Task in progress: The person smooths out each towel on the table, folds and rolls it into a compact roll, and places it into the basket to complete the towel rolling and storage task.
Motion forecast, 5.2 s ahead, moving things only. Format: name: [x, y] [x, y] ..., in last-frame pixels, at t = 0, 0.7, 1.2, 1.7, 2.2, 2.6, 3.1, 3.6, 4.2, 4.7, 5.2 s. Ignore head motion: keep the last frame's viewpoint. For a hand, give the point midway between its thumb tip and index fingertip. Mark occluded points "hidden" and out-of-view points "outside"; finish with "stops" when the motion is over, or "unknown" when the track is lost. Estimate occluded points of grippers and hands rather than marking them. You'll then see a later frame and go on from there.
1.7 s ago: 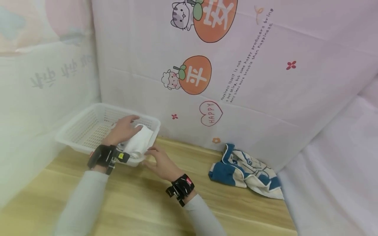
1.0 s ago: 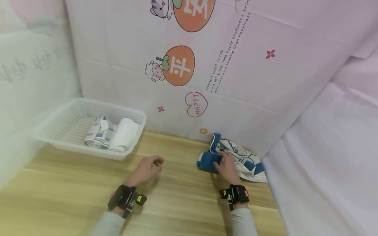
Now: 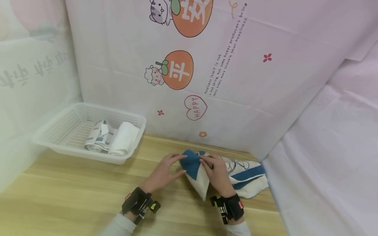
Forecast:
blue and cream Doraemon towel: [226, 174] [207, 175] [202, 175] [195, 174] [197, 177] [200, 181] [195, 189] [193, 194] stops
left hand: [189, 166] [166, 163] [160, 160] [156, 136] [170, 188] [164, 175] [155, 188] [151, 173] [152, 169] [153, 163] [157, 170]
right hand: [202, 160] [209, 186] [211, 189] [231, 175] [218, 202] [233, 201] [236, 206] [240, 189] [248, 189] [238, 195] [226, 185]

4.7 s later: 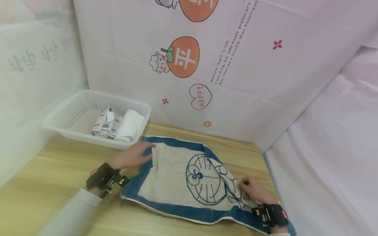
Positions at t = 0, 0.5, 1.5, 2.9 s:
left hand: [158, 152] [162, 159] [166, 144] [159, 137]
right hand: [241, 185] [229, 175] [222, 176] [255, 169]

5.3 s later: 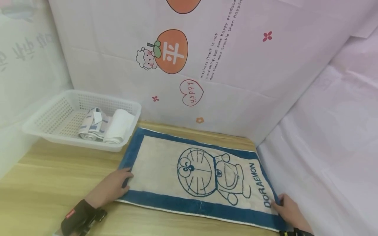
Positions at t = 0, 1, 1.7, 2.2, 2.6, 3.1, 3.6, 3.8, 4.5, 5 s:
left hand: [136, 182] [158, 142] [158, 138] [157, 134] [156, 133] [154, 129] [151, 124] [150, 122] stops
right hand: [277, 204] [274, 197] [242, 155] [238, 148] [241, 153] [252, 157] [261, 154] [263, 151] [262, 150] [267, 150]

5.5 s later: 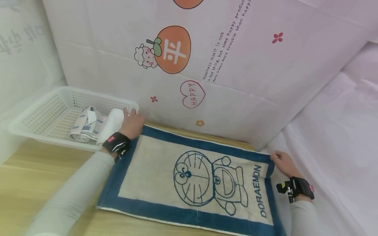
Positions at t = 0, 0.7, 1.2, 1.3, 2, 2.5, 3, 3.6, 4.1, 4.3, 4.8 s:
blue and cream Doraemon towel: [193, 180] [194, 180] [194, 180] [195, 181] [196, 193] [197, 196] [197, 198] [198, 196] [198, 180] [198, 173] [194, 167]
left hand: [144, 125] [145, 126] [146, 124] [146, 126] [133, 150] [121, 182] [114, 198] [132, 199] [142, 179] [144, 172] [164, 178]
right hand: [276, 157] [269, 164] [279, 161] [280, 165] [292, 189] [293, 210] [295, 227] [262, 220] [259, 199] [255, 188] [222, 183]

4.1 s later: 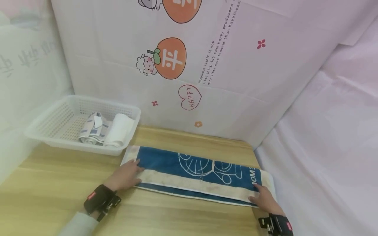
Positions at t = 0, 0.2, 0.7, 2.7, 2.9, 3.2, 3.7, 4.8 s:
blue and cream Doraemon towel: [198, 175] [197, 168] [194, 163] [194, 168] [196, 169] [196, 170] [196, 170] [199, 170]
left hand: [147, 176] [148, 169] [166, 174] [144, 162] [143, 162] [142, 164] [141, 166] [178, 156]
right hand: [255, 191] [251, 181] [220, 177] [272, 190] unknown

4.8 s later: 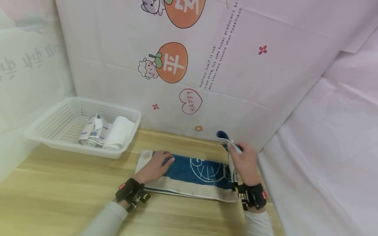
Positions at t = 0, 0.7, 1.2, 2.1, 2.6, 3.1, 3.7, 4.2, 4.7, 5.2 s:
blue and cream Doraemon towel: [198, 175] [188, 175] [183, 168] [175, 173] [174, 171] [175, 170] [172, 171] [172, 170] [175, 169] [177, 169]
left hand: [177, 160] [175, 170] [172, 155] [164, 174] [166, 160] [174, 165] [172, 164] [172, 171] [168, 203] [167, 195]
right hand: [233, 147] [171, 180] [189, 172] [200, 177] [194, 185] [191, 188] [181, 199] [178, 205] [180, 203] [179, 196]

